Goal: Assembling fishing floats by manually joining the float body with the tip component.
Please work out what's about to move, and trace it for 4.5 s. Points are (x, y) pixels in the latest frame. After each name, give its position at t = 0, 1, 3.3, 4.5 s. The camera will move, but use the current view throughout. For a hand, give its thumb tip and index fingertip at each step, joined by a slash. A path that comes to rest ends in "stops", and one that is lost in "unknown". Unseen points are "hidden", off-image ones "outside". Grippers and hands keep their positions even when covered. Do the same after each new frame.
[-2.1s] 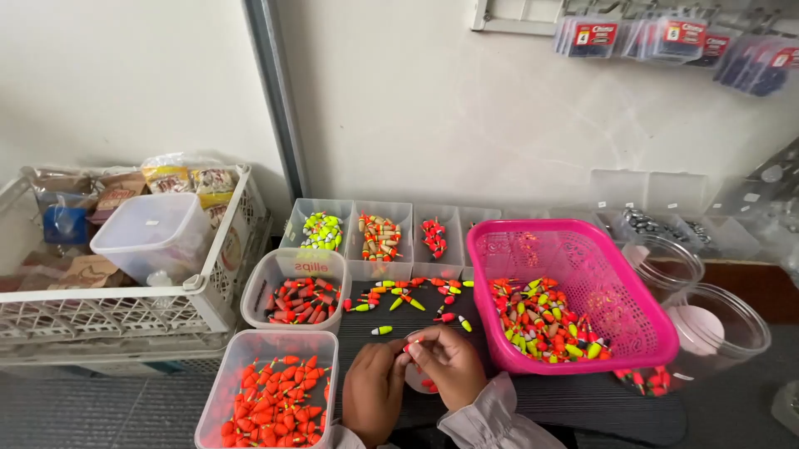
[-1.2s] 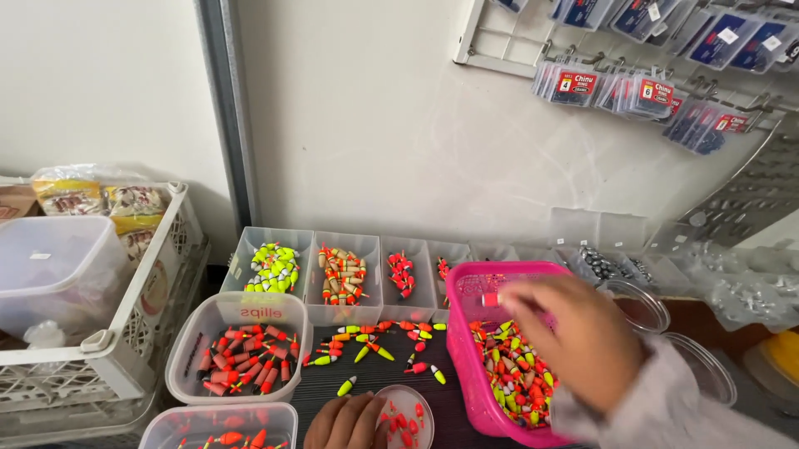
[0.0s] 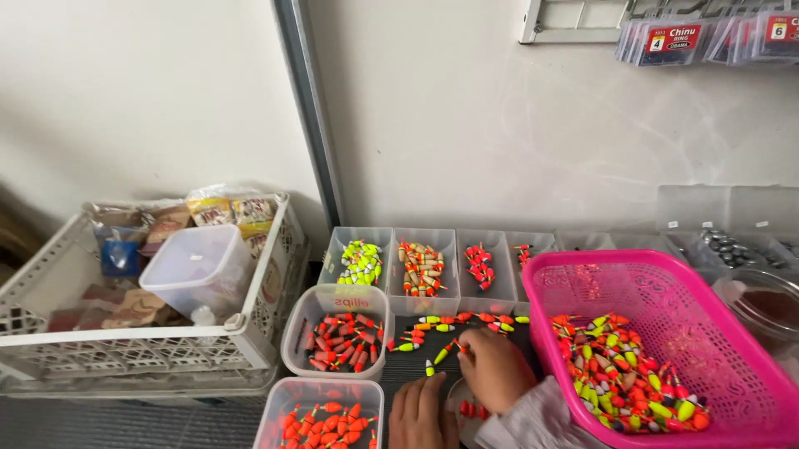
yellow float with orange tip: (442, 355) (475, 396) outside hidden
yellow float with orange tip: (464, 347) (464, 347) (464, 347) (480, 434)
left hand: (449, 403)/(443, 375) (475, 401)/(470, 383) (464, 401)/(457, 382) (462, 423)/(489, 436)
right hand: (462, 357)/(463, 350) (498, 397)/(494, 398) outside (487, 428)/(490, 437)

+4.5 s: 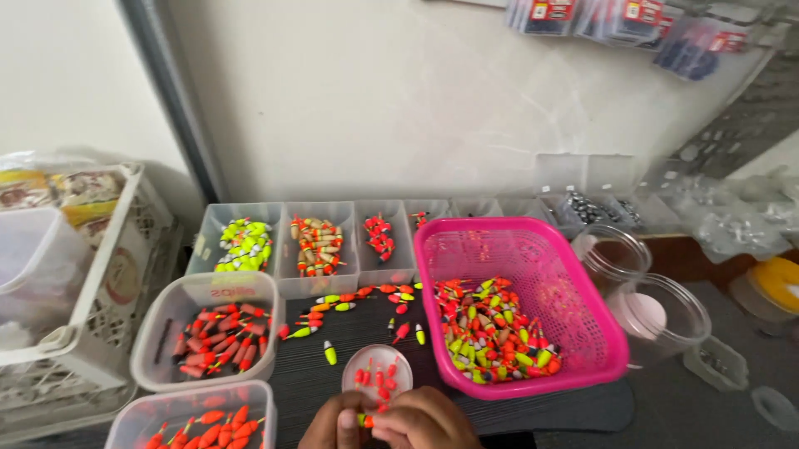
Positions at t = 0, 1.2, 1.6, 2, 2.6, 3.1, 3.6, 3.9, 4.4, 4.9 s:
yellow float with orange tip: (366, 420) (624, 257) hidden hidden hidden hidden hidden hidden hidden hidden
yellow and white float: (301, 332) (301, 332) (301, 332) (305, 331) (369, 396) (517, 350) (369, 398) (367, 402) (372, 391) hidden
red float with yellow-green stem: hidden hidden hidden hidden (305, 325) (305, 325) (305, 325) (305, 325) (305, 325) (323, 350)
left hand: (349, 412)/(379, 416) (378, 396)/(360, 368) (330, 387)/(333, 372) (343, 401)/(337, 398) (351, 394)/(338, 379) (357, 400)/(343, 382) (339, 419)/(355, 400) (355, 410)/(352, 405) (343, 404)/(347, 405) (351, 397)/(343, 371)
right hand: (372, 414)/(374, 424) (661, 266)/(663, 267) (560, 426)/(533, 386) (311, 344)/(302, 337) (339, 413)/(346, 395) (501, 360)/(508, 344) (367, 410)/(370, 404) (368, 402)/(369, 409) (369, 395)/(369, 398) (238, 253)/(241, 226)

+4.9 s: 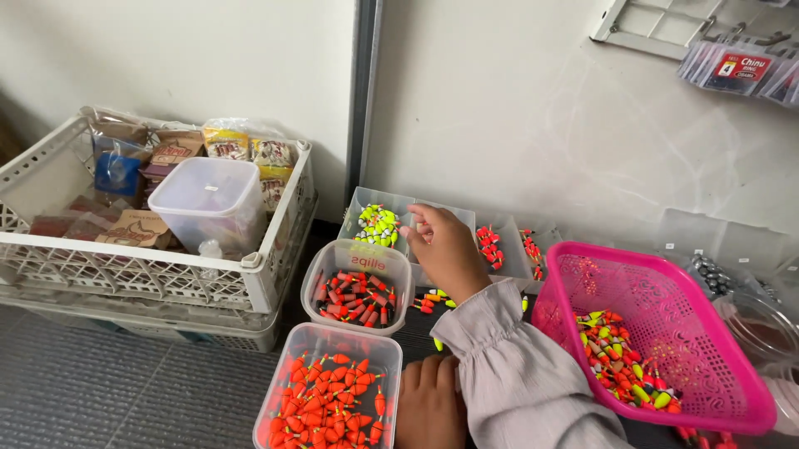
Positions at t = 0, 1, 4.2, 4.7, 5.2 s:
red float with yellow-green stem: (446, 333) (483, 394) outside outside outside
left hand: (457, 385)/(455, 359) (480, 391)/(478, 393) unknown
right hand: (405, 230)/(408, 209) (488, 390)/(487, 388) outside outside outside

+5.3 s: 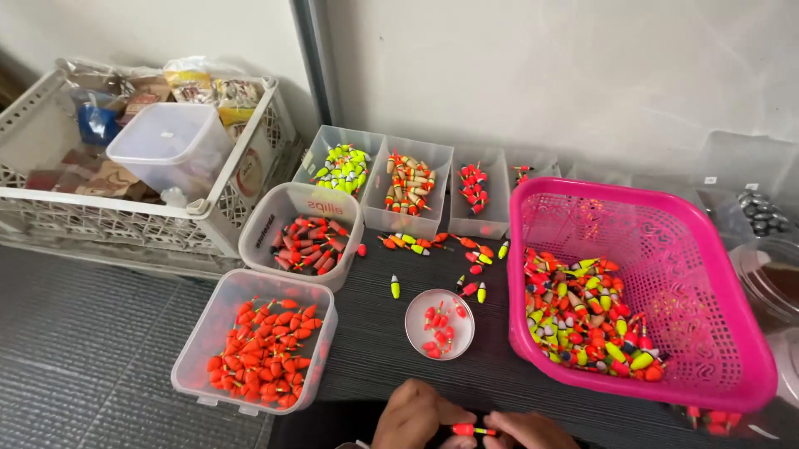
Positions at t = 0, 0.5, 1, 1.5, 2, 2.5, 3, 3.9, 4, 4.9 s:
red float with yellow-green stem: (464, 429) (424, 313) hidden hidden hidden hidden hidden hidden hidden hidden
yellow and white float: hidden hidden hidden hidden (429, 350) (384, 302) (407, 241) stops
orange float with black tip: hidden (397, 244) (397, 244) (397, 244) (397, 244) (394, 246) (410, 332) (672, 149) (658, 141) hidden
left hand: (472, 437)/(468, 420) (414, 342)/(406, 320) (383, 352)/(377, 340) (383, 350)/(377, 321) (403, 343)/(410, 347) (376, 304)/(375, 289) (395, 322)/(403, 320) (425, 369)/(420, 358) (424, 369)/(418, 360) (405, 362)/(401, 350)
right hand: (485, 443)/(486, 433) (428, 324)/(430, 301) (385, 259)/(373, 239) (405, 259)/(399, 240) (416, 349)/(400, 334) (396, 257)/(404, 256) (414, 333)/(417, 329) (687, 146)/(685, 145) (672, 133)/(670, 132) (460, 267)/(464, 260)

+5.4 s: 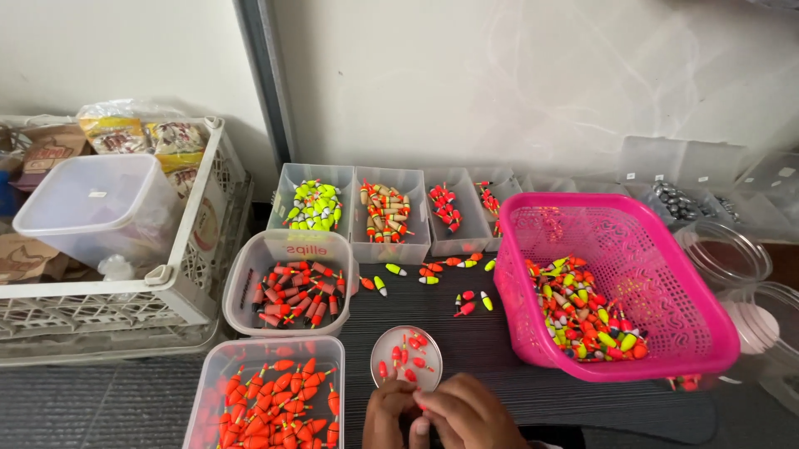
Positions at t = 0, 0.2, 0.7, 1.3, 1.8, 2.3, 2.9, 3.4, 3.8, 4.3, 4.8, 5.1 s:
small red float: (417, 395) (429, 399) (461, 409) hidden hidden hidden hidden hidden hidden hidden hidden hidden
pinkish-red float with stem: (467, 308) (467, 308) (467, 308) (471, 305) (437, 382) (414, 402) (685, 382) hidden hidden hidden hidden hidden
handful of mixed floats: hidden hidden hidden hidden hidden hidden hidden hidden hidden (551, 293) (637, 197) (466, 198)
left hand: (418, 419)/(418, 398) (431, 416)/(432, 413) (459, 410)/(455, 404) (407, 373)/(408, 365) (433, 391)/(428, 367) (405, 401)/(394, 388) (426, 396)/(399, 361) (443, 386)/(425, 354) (446, 387)/(423, 353) (456, 394)/(431, 366) (465, 414)/(449, 388) (461, 428)/(446, 411)
right hand: (425, 411)/(416, 390) (445, 424)/(436, 408) (467, 403)/(456, 396) (473, 334)/(458, 306) (443, 380)/(448, 377) (444, 391)/(446, 391) (711, 400)/(724, 393) (624, 316)/(605, 280) (557, 345)/(517, 279) (564, 319)/(540, 277) (612, 221)/(609, 197) (452, 228)/(449, 197)

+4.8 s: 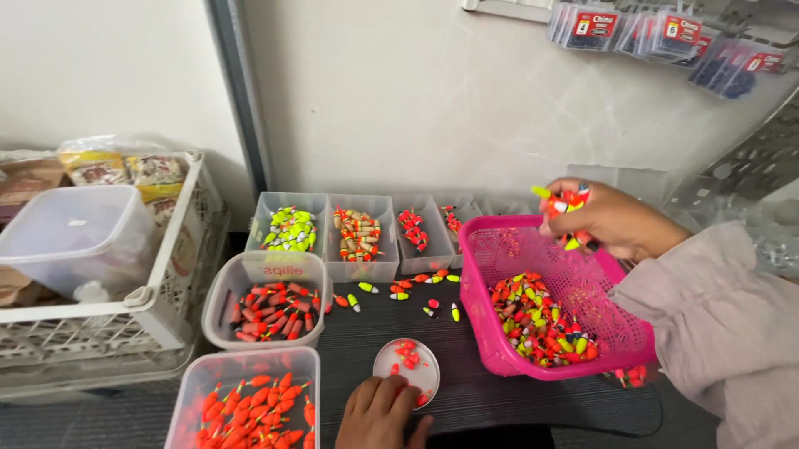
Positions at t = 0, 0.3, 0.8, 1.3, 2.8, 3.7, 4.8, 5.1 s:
handful of mixed floats: (564, 212) (422, 213) (352, 295) (359, 319) (364, 309) stops
yellow and white float: hidden hidden hidden hidden hidden (406, 405) (322, 233) hidden
left hand: (431, 416)/(415, 391) (427, 428)/(412, 413) (426, 436)/(412, 411) (425, 431)/(409, 413) (406, 414)/(397, 377) (399, 409)/(404, 406) (403, 405)/(379, 355) (404, 404)/(381, 360)
right hand: (544, 232)/(541, 212) (408, 239)/(405, 214) (352, 330)/(357, 280) (325, 298)/(347, 290) (384, 375)/(375, 367) (420, 402)/(415, 404) (343, 235)/(347, 217) (375, 287)/(368, 287)

